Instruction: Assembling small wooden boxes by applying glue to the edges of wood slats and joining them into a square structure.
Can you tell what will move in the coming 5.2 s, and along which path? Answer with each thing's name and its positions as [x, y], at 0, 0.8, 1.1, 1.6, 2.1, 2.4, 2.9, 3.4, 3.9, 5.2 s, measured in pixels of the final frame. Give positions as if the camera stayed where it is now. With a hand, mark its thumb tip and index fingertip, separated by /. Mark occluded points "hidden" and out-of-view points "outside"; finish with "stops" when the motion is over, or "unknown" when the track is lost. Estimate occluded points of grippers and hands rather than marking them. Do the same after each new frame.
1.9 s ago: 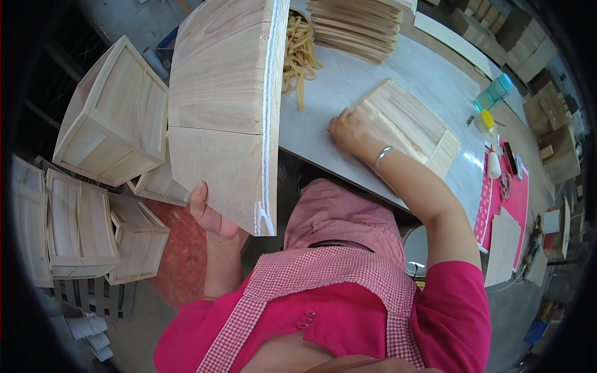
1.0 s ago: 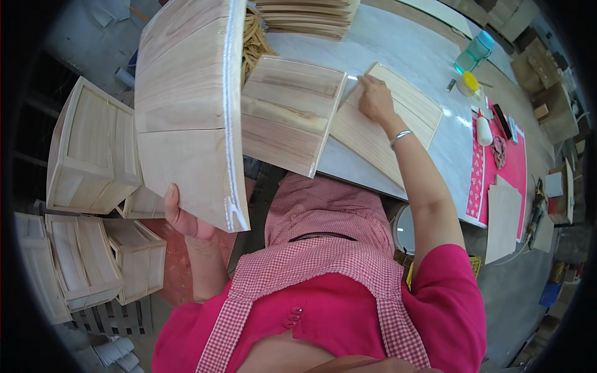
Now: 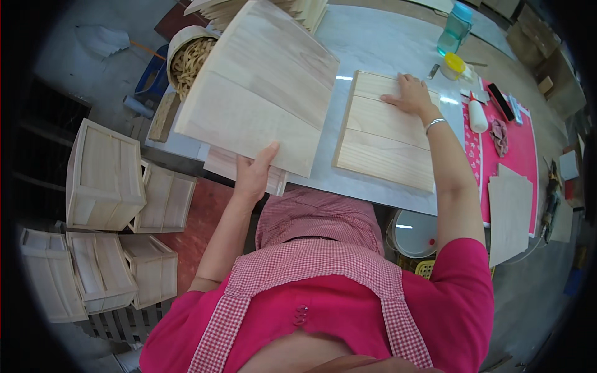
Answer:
slatted wooden side panel: [261, 91] [296, 112] [311, 112] [290, 112] [286, 111] [298, 109] [305, 106] [304, 109] stops
framed slatted wooden panel: [387, 131] [381, 149] [379, 156] stops
thin plywood sheet: [509, 217] [509, 217] [509, 217] [509, 217] [508, 205] [509, 209] [508, 211] [508, 207] [439, 99] [410, 61]
left hand: [272, 144]/[266, 128] [304, 168]/[302, 160] [314, 180]/[311, 175] [292, 178]/[286, 168] [286, 174]/[280, 163] [295, 169]/[291, 157] [305, 169]/[304, 159] [306, 171]/[305, 161] [312, 175]/[310, 164] [305, 178]/[304, 168]

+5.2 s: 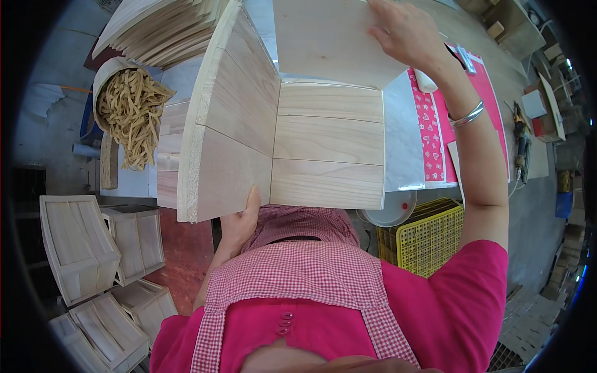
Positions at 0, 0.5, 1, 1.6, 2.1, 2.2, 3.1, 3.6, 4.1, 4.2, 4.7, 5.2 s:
thin plywood sheet: [336, 39] [333, 40] [331, 40] [330, 41] [325, 43] [325, 42] [326, 39] [324, 39] [325, 37] [327, 35] [323, 41] [333, 47]
right hand: [375, 23]/[383, 10] [375, 26]/[382, 13] [373, 26]/[379, 13] [374, 25]/[380, 13] [372, 22]/[376, 12] [369, 21]/[373, 10] [345, 23]/outside [352, 23]/[354, 3] [349, 28]/[353, 9] [352, 26]/[356, 8] [344, 30]/[350, 10] [336, 20]/[346, 1]

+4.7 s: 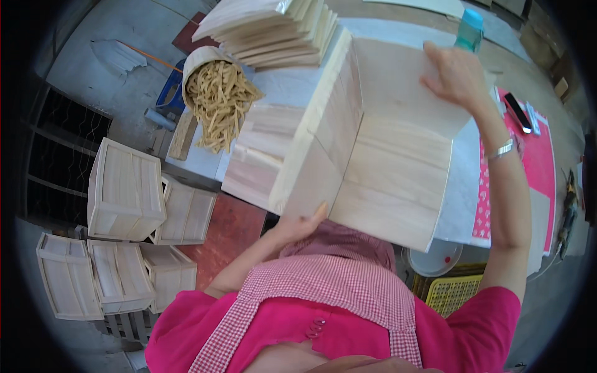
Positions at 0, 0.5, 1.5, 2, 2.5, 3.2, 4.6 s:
slatted wooden side panel: [322, 131] [324, 132] [333, 138] [333, 138] [333, 138] [327, 133] [322, 147]
thin plywood sheet: [410, 84] [419, 93] [411, 90] [425, 98] [459, 101] [410, 88] [423, 95]
slatted wooden side panel: [243, 14] [243, 14] [243, 14] outside outside [546, 218] [481, 190]
left hand: [326, 209]/[322, 200] [321, 207]/[320, 194] [300, 166]/[314, 144] [235, 3]/[241, 4] outside [358, 36]/[356, 32] [381, 34]/[379, 39]
right hand: [429, 76]/[435, 58] [423, 66]/[433, 48] [433, 83]/[440, 58] [405, 71]/[417, 57] [321, 9]/outside [504, 258]/[521, 251] [461, 245]/[468, 237]

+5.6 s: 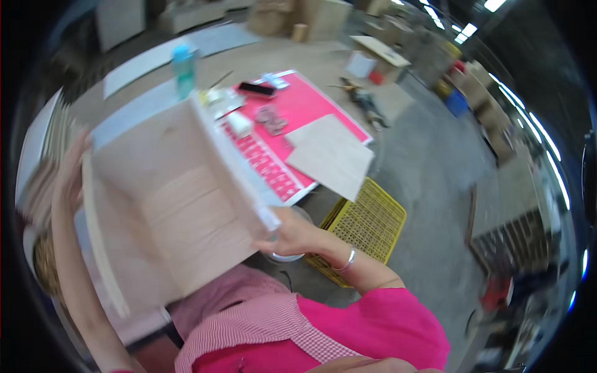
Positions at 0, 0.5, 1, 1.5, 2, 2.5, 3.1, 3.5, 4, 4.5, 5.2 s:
slatted wooden side panel: [121, 233] [116, 240] [124, 244] [124, 244] [124, 244] [124, 244] [124, 244] [124, 244] [124, 244] [134, 260] [147, 289]
framed slatted wooden panel: [135, 322] [135, 322] [135, 322] [135, 322] [135, 322] [140, 344] hidden [67, 148] [149, 145] [142, 197] [144, 234]
slatted wooden side panel: [233, 168] [221, 174] [206, 169] [211, 170] [218, 169] [206, 169] [245, 148] [269, 180] stops
left hand: [81, 140]/[89, 133] [78, 200]/[87, 187] [89, 202]/[92, 192] [91, 249]/[88, 240] [127, 327]/[125, 318] [148, 326]/[141, 314] [111, 324]/[102, 314] [59, 280]/[40, 259] [165, 287]/[127, 270] [141, 295]/[110, 271] [128, 297]/[109, 280]
right hand: [260, 245]/[248, 212] [259, 236]/[241, 218] [221, 193]/[219, 191] [225, 197]/[222, 194] [229, 194]/[225, 192] [231, 213]/[227, 205] [265, 176]/[260, 161] [280, 205]/[283, 176] [212, 192]/[168, 181] [213, 212]/[166, 203] [192, 227]/[170, 213]

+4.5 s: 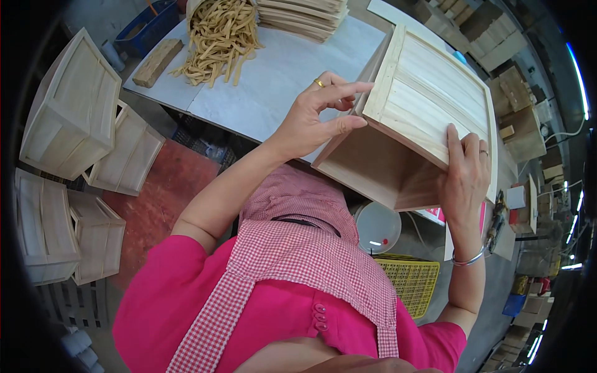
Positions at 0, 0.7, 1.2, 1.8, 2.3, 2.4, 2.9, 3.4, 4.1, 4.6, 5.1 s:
slatted wooden side panel: [354, 107] [333, 129] [334, 133] [342, 136] [341, 134] [341, 132] [342, 123] [342, 123] [342, 123] [337, 129] [337, 130]
framed slatted wooden panel: [434, 103] [450, 121] [452, 129] [425, 145] [417, 126] [421, 117] stops
slatted wooden side panel: [422, 186] [422, 186] [422, 186] [426, 195] [427, 194] [428, 197] [427, 192] [427, 192] [427, 192] [436, 194] [436, 194]
tan rubber band: hidden hidden hidden hidden hidden hidden [234, 64] [256, 137] hidden hidden hidden
left hand: [360, 126]/[370, 88] [337, 111]/[348, 88] [332, 109]/[339, 87] [333, 101]/[345, 79] [331, 107]/[345, 87] [341, 114]/[354, 91] [240, 83]/[234, 80] [253, 140]/[252, 135] [297, 173]/[300, 159] [304, 171]/[307, 159] [303, 170]/[305, 161]
right hand: [459, 161]/[456, 126] [436, 151]/[441, 130] [431, 155]/[438, 134] [473, 198]/[485, 186] [473, 200]/[481, 186] [476, 210]/[483, 194] [434, 227]/[432, 221] [346, 216]/[349, 200] [387, 232]/[390, 222] [389, 213]/[390, 208] [389, 209]/[389, 208]

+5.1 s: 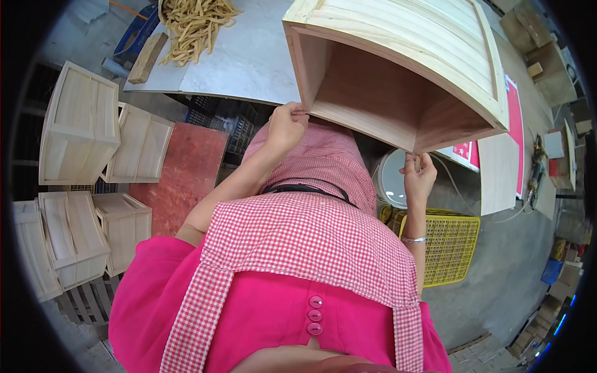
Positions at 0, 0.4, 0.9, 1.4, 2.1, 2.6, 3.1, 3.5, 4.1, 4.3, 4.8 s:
tan rubber band: hidden hidden [331, 166] [395, 43] [405, 67] [292, 61] [411, 25] [403, 51] [410, 36] [394, 25] [380, 13]
left hand: [302, 120]/[305, 111] [295, 137]/[294, 118] [314, 181]/[317, 165] [235, 58]/[224, 50] [281, 121]/[291, 98] [295, 131]/[300, 102] [296, 116]/[301, 93] [341, 119]/[360, 108] [477, 141]/[499, 135] [485, 141]/[501, 133] [345, 80]/[355, 34]
right hand: [409, 154]/[410, 152] [409, 173]/[411, 168] [355, 186]/[356, 163] [531, 159]/[525, 165] [445, 150]/[447, 143] [433, 146]/[433, 133] [436, 139]/[438, 129] [449, 131]/[454, 125] [489, 70]/[489, 71] [482, 59]/[481, 62] [465, 37]/[462, 25]

